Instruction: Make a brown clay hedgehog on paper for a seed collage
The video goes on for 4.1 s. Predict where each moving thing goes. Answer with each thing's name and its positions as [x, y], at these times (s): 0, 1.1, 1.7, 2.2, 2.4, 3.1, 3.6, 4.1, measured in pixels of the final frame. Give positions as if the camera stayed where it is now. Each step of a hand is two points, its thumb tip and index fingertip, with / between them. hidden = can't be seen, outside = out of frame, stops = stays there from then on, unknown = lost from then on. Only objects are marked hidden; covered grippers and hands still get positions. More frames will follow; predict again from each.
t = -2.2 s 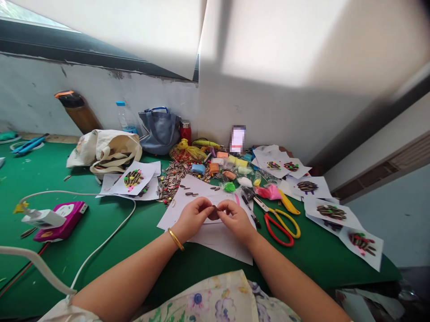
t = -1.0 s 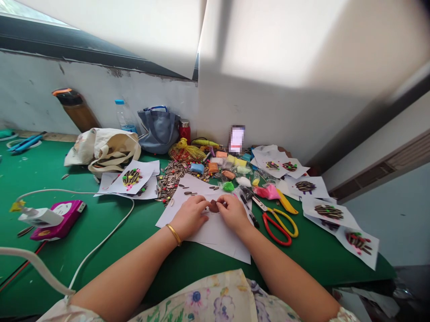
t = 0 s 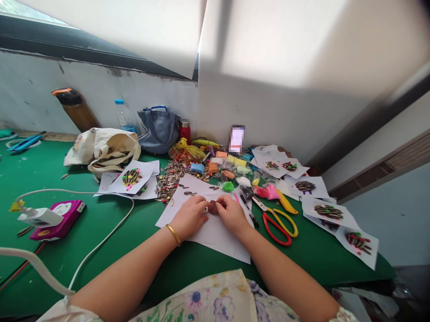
left hand: [205, 216]/[210, 211] [209, 217]/[218, 213] [212, 218]/[219, 214] [212, 218]/[219, 214] [211, 221]/[220, 210] stops
right hand: [217, 204]/[215, 206] [224, 204]/[221, 199] [226, 212]/[218, 207] [224, 211]/[217, 204] [225, 210]/[218, 199] [220, 211]/[213, 202] [221, 208]/[214, 201] [224, 207]/[217, 201]

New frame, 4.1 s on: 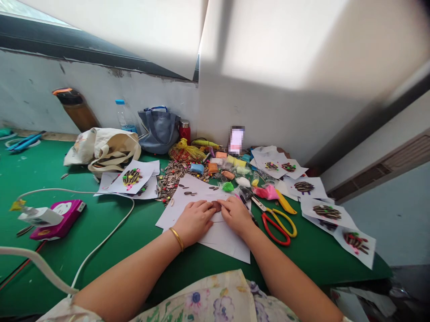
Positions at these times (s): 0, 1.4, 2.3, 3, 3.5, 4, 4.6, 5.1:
left hand: [212, 222]/[219, 210] [212, 223]/[219, 210] [211, 223]/[217, 209] [207, 219]/[216, 208] [207, 219]/[216, 207] [206, 219]/[216, 207] [206, 218]/[214, 200] [207, 219]/[209, 198]
right hand: [223, 207]/[217, 201] [226, 212]/[219, 209] [224, 216]/[216, 212] [223, 217]/[215, 214] [221, 220]/[212, 216] [218, 221]/[209, 215] [219, 218]/[209, 211] [218, 216]/[209, 207]

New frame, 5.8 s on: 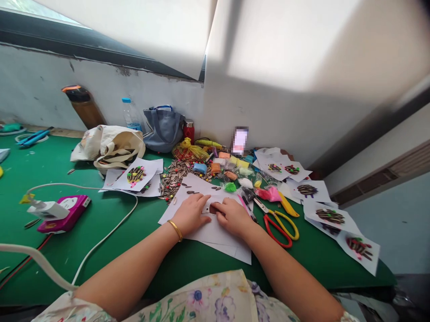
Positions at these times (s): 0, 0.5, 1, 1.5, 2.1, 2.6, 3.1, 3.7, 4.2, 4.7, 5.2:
right hand: [218, 214]/[212, 209] [219, 212]/[213, 207] [219, 213]/[212, 208] [217, 215]/[210, 208] [218, 213]/[211, 204] [218, 216]/[210, 208] [225, 209]/[216, 203] [228, 213]/[219, 205] [226, 212]/[218, 205] [229, 209]/[221, 199] [230, 211]/[220, 205]

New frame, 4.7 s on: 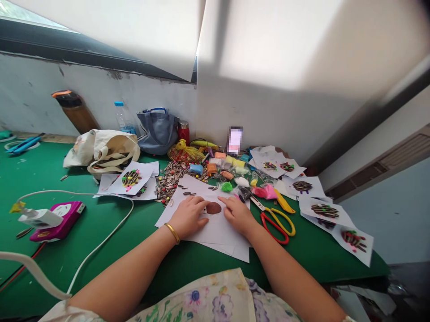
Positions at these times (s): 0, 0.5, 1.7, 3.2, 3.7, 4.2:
plastic packet of peach clay: [227, 175] [227, 175] [227, 175] [227, 175] [227, 173] [213, 200]
left hand: [206, 220]/[211, 205] [206, 219]/[211, 204] [205, 219]/[211, 204] [206, 219]/[211, 200] [206, 208]/[209, 197] [208, 200]/[204, 206]
right hand: [225, 208]/[217, 199] [226, 211]/[217, 205] [221, 216]/[212, 210] [234, 185]/[231, 180] [228, 172]/[230, 174] [216, 207]/[214, 192]

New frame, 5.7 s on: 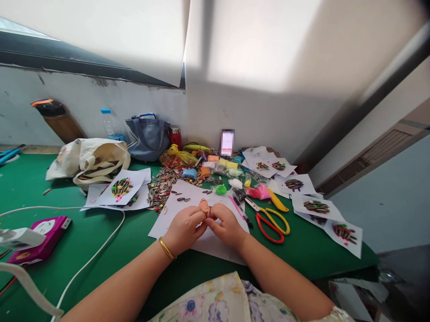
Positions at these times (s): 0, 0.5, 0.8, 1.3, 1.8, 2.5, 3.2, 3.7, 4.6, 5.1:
left hand: [207, 221]/[205, 226] [207, 218]/[208, 223] [208, 217]/[206, 226] [200, 209]/[197, 218] [203, 213]/[201, 220] [204, 212]/[204, 211] [202, 211]/[204, 211] [201, 211]/[203, 213] [199, 208]/[202, 210] [199, 208]/[201, 210]
right hand: [206, 220]/[211, 224] [211, 216]/[210, 222] [211, 215]/[212, 224] [210, 219]/[209, 211] [205, 221]/[204, 215] [208, 219]/[207, 202] [206, 221]/[202, 203] stops

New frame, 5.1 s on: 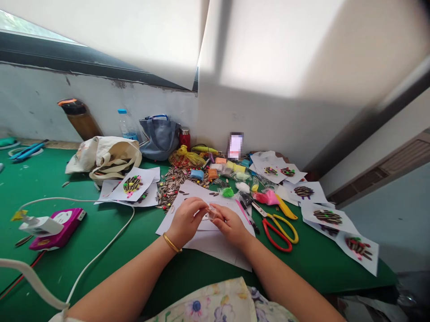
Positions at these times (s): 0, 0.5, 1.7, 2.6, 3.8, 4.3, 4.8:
plastic packet of peach clay: [213, 213] [214, 213] [213, 211] [211, 213] [214, 212] [236, 185] [244, 186]
small pinch of peach clay: hidden hidden hidden hidden [196, 197] [201, 201] [208, 207]
left hand: [207, 209]/[208, 210] [211, 214]/[213, 214] [208, 206]/[208, 199] [209, 209]/[209, 210] [198, 197]/[195, 192] [203, 201]/[201, 195] [209, 207]/[205, 201]
right hand: [213, 220]/[209, 204] [213, 221]/[210, 205] [213, 220]/[210, 203] [211, 222]/[208, 205] [213, 219]/[211, 203] [236, 190]/[239, 181] [207, 216]/[207, 204]

